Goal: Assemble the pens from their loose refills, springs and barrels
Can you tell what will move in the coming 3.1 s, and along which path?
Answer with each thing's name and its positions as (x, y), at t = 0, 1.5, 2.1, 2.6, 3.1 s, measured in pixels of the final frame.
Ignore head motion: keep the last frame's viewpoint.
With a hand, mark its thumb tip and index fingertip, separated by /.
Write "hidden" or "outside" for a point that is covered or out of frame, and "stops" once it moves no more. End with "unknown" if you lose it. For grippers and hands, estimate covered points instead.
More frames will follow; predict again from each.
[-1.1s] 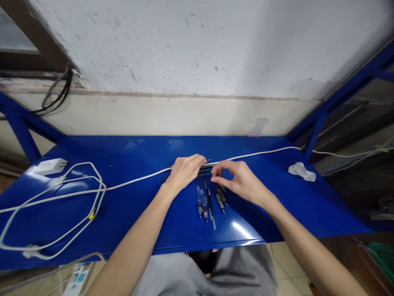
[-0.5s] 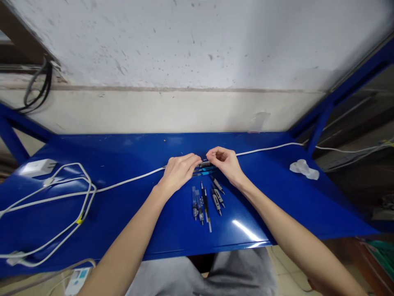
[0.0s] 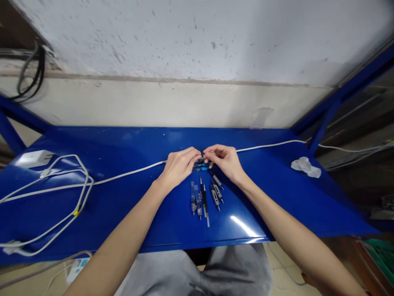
right hand: (204, 154)/(204, 154) (210, 148)/(210, 158) (206, 156)/(209, 165) (216, 146)/(216, 156) (222, 163)/(220, 164)

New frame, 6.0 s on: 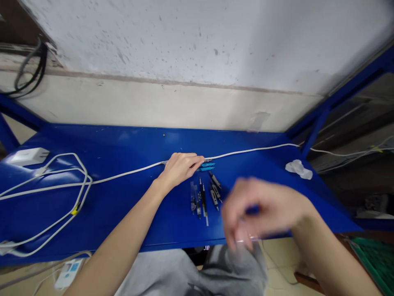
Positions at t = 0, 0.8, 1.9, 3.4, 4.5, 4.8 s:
gray and black pen barrel: (215, 181) (215, 181) (215, 181) (214, 156) (219, 153) (220, 153)
right hand: (234, 226)/(235, 227) (194, 228)/(195, 211) (240, 269)/(249, 282) (212, 161)/(207, 157) (211, 153)/(213, 153) (210, 153)/(212, 155)

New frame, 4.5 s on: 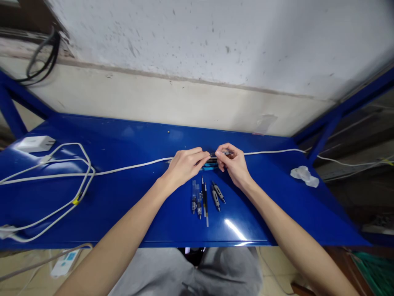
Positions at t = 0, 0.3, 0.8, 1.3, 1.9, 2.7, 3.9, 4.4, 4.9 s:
gray and black pen barrel: (224, 153) (225, 153) (221, 153) (221, 153) (220, 152) (212, 158) (225, 155) (221, 153) (217, 156)
left hand: (208, 157)/(209, 158) (208, 157)/(209, 158) (207, 157)/(209, 160) (207, 156)/(209, 158) (207, 156)/(209, 157) (203, 160)/(218, 146) (204, 151)/(205, 152) (207, 153)/(206, 154) (208, 156)/(205, 156)
right hand: (216, 152)/(218, 152) (214, 152)/(216, 154) (214, 153)/(215, 152) (214, 154)/(213, 151) (214, 154)/(214, 152) (209, 161)/(205, 155) (220, 149)/(217, 158) (215, 153)/(215, 154) (214, 154)/(210, 156)

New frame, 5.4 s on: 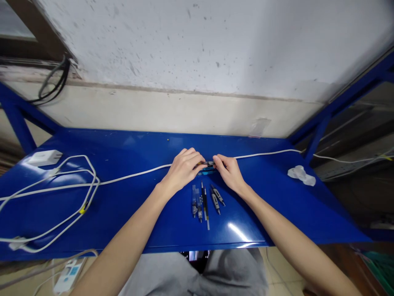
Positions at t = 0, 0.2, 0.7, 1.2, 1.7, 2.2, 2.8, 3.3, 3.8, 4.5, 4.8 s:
gray and black pen barrel: (209, 164) (209, 163) (208, 158) (207, 161) (209, 165) (202, 172) (201, 176) (198, 177) stops
left hand: (207, 164)/(203, 164) (205, 163)/(202, 164) (202, 160)/(201, 160) (202, 163)/(199, 164) (202, 170)/(200, 169) (199, 180)/(196, 179) (194, 177)/(194, 175) (190, 188)/(181, 199) (189, 189)/(181, 201) (196, 185)/(188, 194) (191, 188)/(187, 194)
right hand: (213, 157)/(216, 170) (211, 159)/(211, 164) (214, 156)/(213, 161) (212, 159)/(212, 163) (213, 161)/(214, 173) (205, 172)/(209, 179) (213, 162)/(218, 172) (212, 163)/(219, 173) (210, 165)/(216, 175) stops

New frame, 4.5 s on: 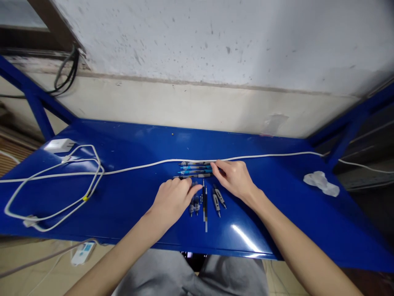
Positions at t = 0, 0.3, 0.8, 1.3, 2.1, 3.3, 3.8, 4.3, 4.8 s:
clear blue pen barrel: (192, 206) (193, 208) (200, 185) (207, 160) (202, 157) (202, 150) hidden hidden hidden
black pen refill: (204, 200) (204, 200) (204, 200) (204, 200) hidden hidden hidden (222, 158) (218, 157)
left hand: (197, 183)/(187, 192) (191, 186)/(186, 192) (187, 183)/(184, 187) (213, 152)/(211, 152) (209, 153)/(208, 154) (206, 151)/(208, 149) (212, 160)/(211, 162) (209, 159)/(214, 158) (212, 160)/(214, 158)
right hand: (213, 164)/(218, 175) (212, 165)/(218, 175) (212, 164)/(219, 176) (213, 165)/(213, 170) (210, 244)/(198, 188) (219, 216)/(208, 165) (212, 147)/(217, 145) (210, 158)/(217, 151) (215, 152)/(219, 150)

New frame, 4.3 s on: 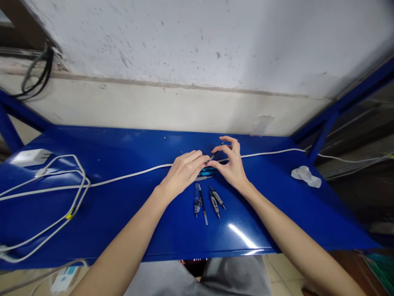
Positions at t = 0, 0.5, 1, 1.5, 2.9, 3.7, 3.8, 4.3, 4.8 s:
black pen refill: (218, 160) (214, 160) (209, 154) (210, 160) hidden hidden hidden hidden hidden
left hand: (205, 162)/(210, 161) (208, 162)/(210, 160) (205, 158)/(207, 155) (203, 159)/(207, 157) (201, 157)/(204, 155) (200, 158)/(204, 158) (201, 158)/(204, 158) (201, 159)/(205, 160) (197, 157)/(202, 159)
right hand: (207, 161)/(212, 154) (211, 155)/(214, 152) (225, 152)/(218, 151) (219, 161)/(212, 148) (203, 170)/(210, 176) (198, 206)/(201, 201) (198, 205)/(201, 202) (200, 197)/(200, 204) (205, 179)/(200, 185)

